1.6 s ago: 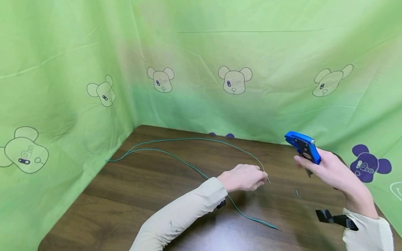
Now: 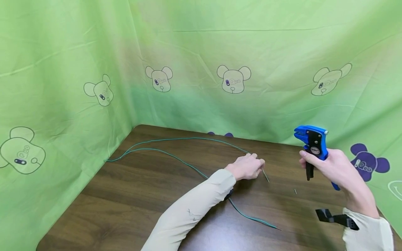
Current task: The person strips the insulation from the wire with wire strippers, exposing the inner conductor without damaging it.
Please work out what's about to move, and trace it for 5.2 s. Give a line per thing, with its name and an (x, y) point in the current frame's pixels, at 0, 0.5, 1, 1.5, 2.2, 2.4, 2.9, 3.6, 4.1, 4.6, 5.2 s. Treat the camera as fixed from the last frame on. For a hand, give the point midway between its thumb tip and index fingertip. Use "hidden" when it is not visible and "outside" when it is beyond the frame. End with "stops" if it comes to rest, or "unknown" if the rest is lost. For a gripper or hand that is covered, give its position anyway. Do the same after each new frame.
green insulated wire: (197, 138) (197, 138) (197, 138) (196, 138) (195, 140) (196, 143) (195, 144) (190, 152) (192, 157) (197, 171) (197, 169)
left hand: (271, 170) (275, 170) (273, 171) (272, 173) (268, 169) (269, 169) (271, 169) (276, 168) (281, 165) (287, 161) (283, 154)

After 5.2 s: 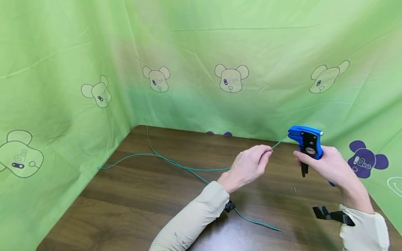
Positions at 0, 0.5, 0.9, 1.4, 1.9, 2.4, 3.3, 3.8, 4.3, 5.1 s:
blue and black wire stripper: (310, 148) (309, 148) (306, 148) (301, 145) (296, 142) (298, 139) (285, 142) (287, 142) (284, 145) (281, 147)
green insulated wire: (196, 169) (193, 176) (192, 173) (188, 172) (185, 172) (182, 168) (174, 163) (173, 167) stops
left hand: (281, 152) (276, 150) (271, 153) (268, 149) (262, 145) (257, 144) (248, 136) (245, 133) (243, 136) (239, 136)
right hand: (309, 156) (307, 155) (304, 156) (297, 152) (293, 148) (291, 148) (283, 155) (282, 155) (280, 159) (277, 161)

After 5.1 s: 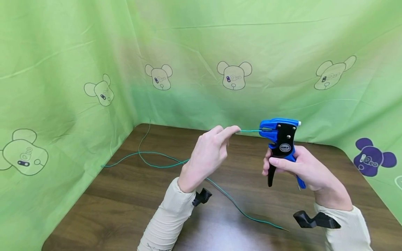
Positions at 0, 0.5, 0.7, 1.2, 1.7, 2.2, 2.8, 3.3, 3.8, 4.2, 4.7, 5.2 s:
blue and black wire stripper: (285, 145) (282, 146) (282, 146) (280, 149) (279, 148) (276, 149) stops
right hand: (280, 159) (278, 160) (278, 160) (277, 163) (276, 162) (274, 161) (270, 162) stops

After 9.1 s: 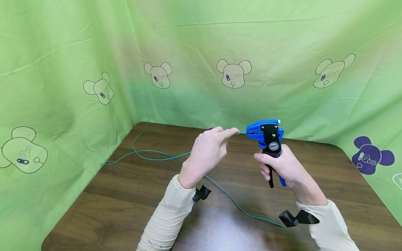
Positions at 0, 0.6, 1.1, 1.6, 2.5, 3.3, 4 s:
blue and black wire stripper: (273, 144) (274, 143) (274, 144) (275, 144) (289, 140) (297, 141) (300, 147)
green insulated wire: (172, 158) (172, 158) (172, 158) (172, 158) (164, 159) (165, 159) (174, 161)
right hand: (270, 160) (271, 160) (271, 159) (272, 159) (281, 156) (289, 155) (297, 156)

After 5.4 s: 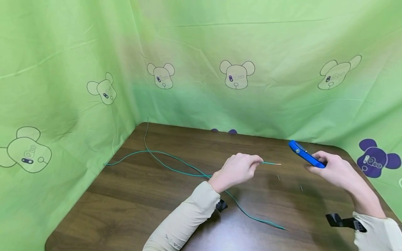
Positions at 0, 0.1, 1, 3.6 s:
green insulated wire: (188, 174) (188, 174) (189, 178) (189, 186)
left hand: (271, 163) (271, 163) (273, 176) (261, 183)
right hand: (316, 164) (317, 164) (326, 169) unknown

